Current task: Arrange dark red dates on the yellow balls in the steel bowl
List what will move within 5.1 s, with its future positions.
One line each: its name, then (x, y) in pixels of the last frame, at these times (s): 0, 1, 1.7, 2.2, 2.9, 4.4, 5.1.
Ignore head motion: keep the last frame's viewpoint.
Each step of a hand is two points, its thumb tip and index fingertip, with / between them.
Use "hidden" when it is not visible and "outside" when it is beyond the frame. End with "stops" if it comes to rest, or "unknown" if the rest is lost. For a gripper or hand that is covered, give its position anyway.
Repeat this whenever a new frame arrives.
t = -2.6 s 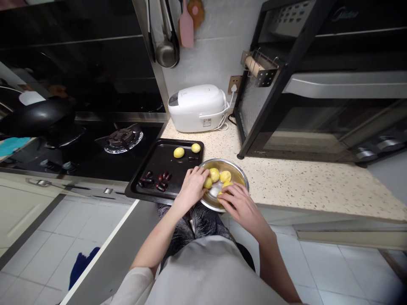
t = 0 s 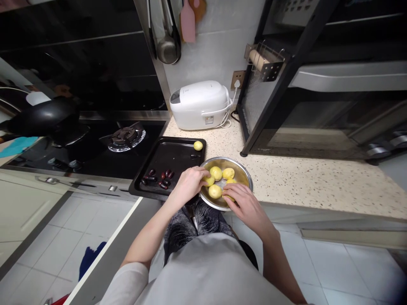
yellow ball: (198, 146) (198, 145) (219, 167) (225, 182) stops
handful of dark red dates: (159, 179) (159, 179) (159, 179) (159, 179) (159, 179) (159, 179) (120, 199)
left hand: (206, 182)/(212, 180) (196, 154)/(203, 145) (218, 173)/(221, 162) (224, 189)/(229, 177) (224, 186)/(227, 177) (163, 179)/(155, 168) (174, 185)/(161, 173)
right hand: (226, 196)/(220, 198) (236, 195)/(229, 193) (235, 189)/(227, 185) (238, 187)/(233, 190) (237, 185)/(233, 183) (194, 158)/(190, 159) (175, 179)/(163, 176)

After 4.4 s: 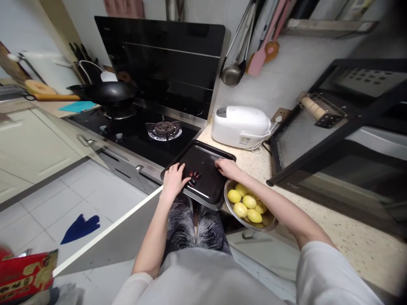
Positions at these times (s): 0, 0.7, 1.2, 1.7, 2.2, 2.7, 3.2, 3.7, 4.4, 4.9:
handful of dark red dates: (193, 177) (189, 179) (192, 180) (194, 180) (196, 178) (193, 177) (192, 176) (206, 178) (227, 176) (232, 183)
dark red date: hidden hidden hidden (213, 175) (249, 200) (255, 210) (256, 211) (256, 211) (243, 190) (226, 182)
left hand: (189, 177)/(185, 164) (197, 186)/(188, 171) (196, 186)/(188, 175) (198, 184)/(193, 175) (198, 185)/(194, 174) (196, 186)/(189, 171) (193, 185)/(188, 170) (203, 184)/(205, 178) (217, 166)/(222, 167) (222, 172)/(227, 171)
right hand: (221, 169)/(216, 169) (198, 181)/(188, 174) (200, 181)/(197, 178) (210, 180)/(207, 177) (246, 202)/(242, 195) (251, 212)/(247, 204) (253, 213)/(249, 205) (252, 213)/(248, 206) (239, 191)/(236, 183) (227, 186)/(222, 173)

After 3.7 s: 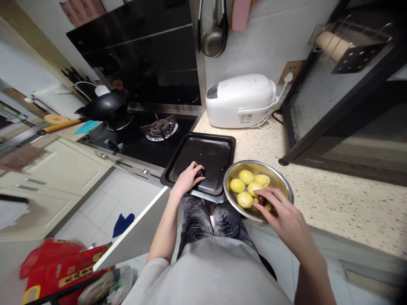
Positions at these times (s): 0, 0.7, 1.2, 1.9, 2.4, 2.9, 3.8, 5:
handful of dark red dates: (199, 173) (212, 169) (220, 177) (217, 176) (216, 177) (211, 182) (225, 198) (223, 203)
dark red date: (262, 200) (240, 180) (221, 174) hidden hidden hidden hidden hidden
left hand: (204, 177)/(206, 171) (212, 157)/(218, 158) (219, 163)/(224, 160) (215, 165)/(221, 163) (214, 166)/(222, 164) (211, 171)/(217, 169) (233, 190)/(237, 183) (233, 188)/(236, 186)
right hand: (257, 203)/(253, 194) (236, 182)/(231, 174) (222, 178)/(215, 165) (224, 183)/(216, 176) (225, 187)/(217, 186) (265, 178)/(260, 174) (238, 193)/(229, 185) (270, 189)/(263, 186)

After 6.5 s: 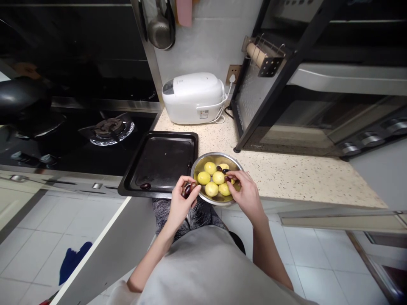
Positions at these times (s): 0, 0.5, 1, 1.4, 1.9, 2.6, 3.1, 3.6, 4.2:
handful of dark red dates: (188, 190) (189, 190) (191, 194) (189, 192) (192, 197) (194, 201) (191, 199) (191, 199) (185, 199)
dark red date: hidden hidden (202, 192) (223, 181) (221, 186) hidden hidden hidden (222, 186)
left hand: (201, 185)/(194, 184) (203, 189)/(195, 185) (208, 193)/(201, 189) (200, 186)/(199, 186) (197, 189)/(200, 186) (195, 184)/(197, 181) (193, 182)/(195, 178) (192, 181)/(195, 178) (180, 177)/(187, 178)
right hand: (230, 182)/(226, 177) (230, 181)/(226, 178) (206, 194)/(199, 189) (229, 184)/(226, 179) (225, 184)/(220, 182) (198, 195)/(191, 189) (221, 176)/(213, 174) (214, 180)/(210, 176) (186, 203)/(180, 197)

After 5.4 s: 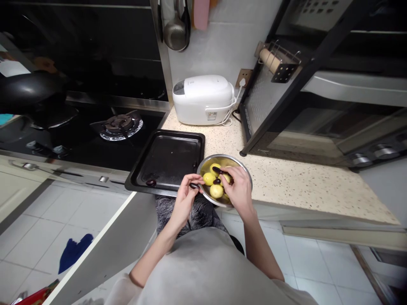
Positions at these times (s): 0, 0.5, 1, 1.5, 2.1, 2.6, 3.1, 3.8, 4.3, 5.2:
handful of dark red dates: (194, 186) (202, 190) (204, 193) hidden hidden hidden hidden hidden hidden hidden
dark red date: (151, 182) (151, 182) (151, 182) (151, 182) (149, 178) (150, 180) (171, 177) (210, 191) (222, 186) (224, 185)
left hand: (201, 187)/(200, 178) (211, 190)/(204, 182) (213, 194)/(205, 184) (186, 176)/(185, 169) (147, 176)/(152, 168) (152, 179)/(155, 176) (180, 177)/(180, 173) (212, 192)/(210, 187) (202, 186)/(206, 182) (194, 169)/(199, 164)
right hand: (223, 175)/(218, 170) (224, 178)/(220, 178) (212, 194)/(205, 191) (234, 178)/(233, 175) (230, 177)/(230, 174) (230, 177)/(231, 175) (230, 183)/(226, 181) (216, 194)/(213, 192) (227, 185)/(223, 183) (237, 183)/(232, 183)

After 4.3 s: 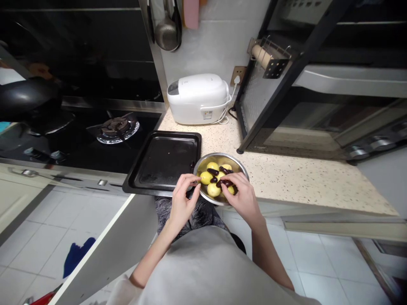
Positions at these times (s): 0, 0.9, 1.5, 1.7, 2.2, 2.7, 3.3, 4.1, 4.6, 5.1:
dark red date: hidden (191, 165) (212, 160) (218, 166) (220, 170) (220, 170) hidden hidden hidden hidden
left hand: (199, 185)/(203, 181) (192, 169)/(196, 164) (210, 163)/(216, 160) (216, 168)/(223, 166) (214, 168)/(223, 168) (207, 229)/(215, 227) (101, 257)/(117, 246) unknown
right hand: (224, 183)/(220, 182) (233, 181)/(229, 181) (236, 181)/(231, 181) (239, 182)/(234, 183) (241, 184)/(236, 185) (235, 197)/(233, 198) (193, 241)/(188, 242) (183, 256)/(180, 249) unknown

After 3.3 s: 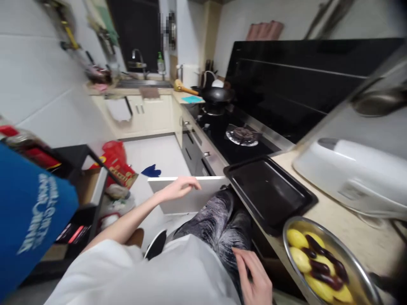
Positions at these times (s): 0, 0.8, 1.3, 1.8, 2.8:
steel bowl: (328, 267) (328, 267) (328, 267) (328, 267) (294, 191)
right hand: (238, 259)/(232, 254) (216, 255)/(214, 248) unknown

